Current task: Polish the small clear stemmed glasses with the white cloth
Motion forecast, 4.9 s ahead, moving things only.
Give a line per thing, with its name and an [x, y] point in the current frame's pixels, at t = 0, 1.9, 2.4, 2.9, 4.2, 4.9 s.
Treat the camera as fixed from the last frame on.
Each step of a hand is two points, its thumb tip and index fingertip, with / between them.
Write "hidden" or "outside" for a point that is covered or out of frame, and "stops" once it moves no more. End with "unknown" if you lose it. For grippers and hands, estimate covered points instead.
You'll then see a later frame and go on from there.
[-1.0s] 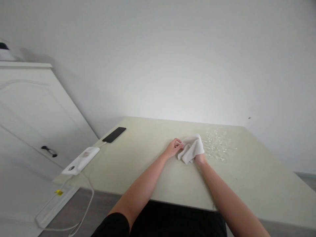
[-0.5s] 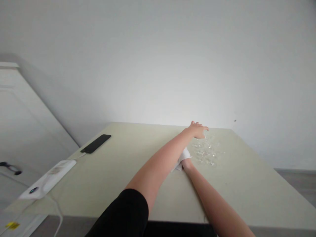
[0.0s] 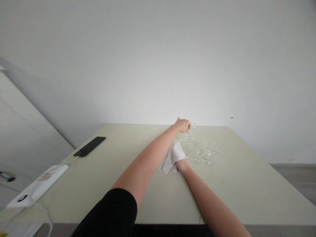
pair of small clear stemmed glasses: [188, 133] [137, 139] stops
small clear stemmed glass: [210, 148] [210, 148] [203, 149] [142, 141] [134, 157] [134, 157]
small clear stemmed glass: [200, 153] [200, 153] [194, 151] [132, 150] [120, 151] [120, 151]
left hand: [185, 132]/[188, 131] [203, 143]/[214, 146] [196, 143]/[198, 145] [134, 142]/[132, 141] [170, 172]/[169, 169] [167, 173]/[167, 171]

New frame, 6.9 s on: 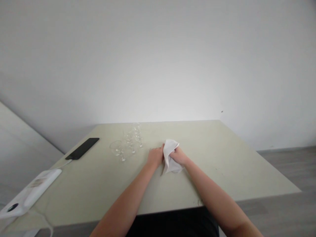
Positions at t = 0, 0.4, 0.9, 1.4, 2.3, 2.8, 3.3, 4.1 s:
white cloth: [170, 155] [172, 156] [172, 154] [173, 156] [167, 156] [168, 157] [166, 154] [176, 160]
right hand: [166, 153]/[165, 148] [167, 150]/[166, 148] [168, 148]/[167, 148] [169, 148]/[168, 147] [163, 156]/[164, 147] [164, 154]/[165, 148] [166, 152]/[165, 141] [170, 156]/[174, 156]

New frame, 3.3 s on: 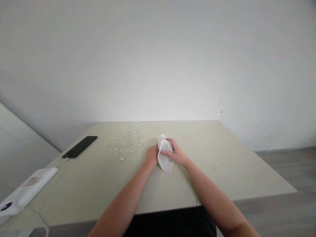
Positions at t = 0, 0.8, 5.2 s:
white cloth: [165, 153] [175, 159] [176, 157]
small clear stemmed glass: hidden [169, 156] [163, 144]
left hand: [162, 149]/[160, 148] [163, 151]/[165, 150] [160, 142]/[164, 137]
right hand: [165, 151]/[164, 140] [169, 155]/[173, 155] [169, 147]/[167, 155]

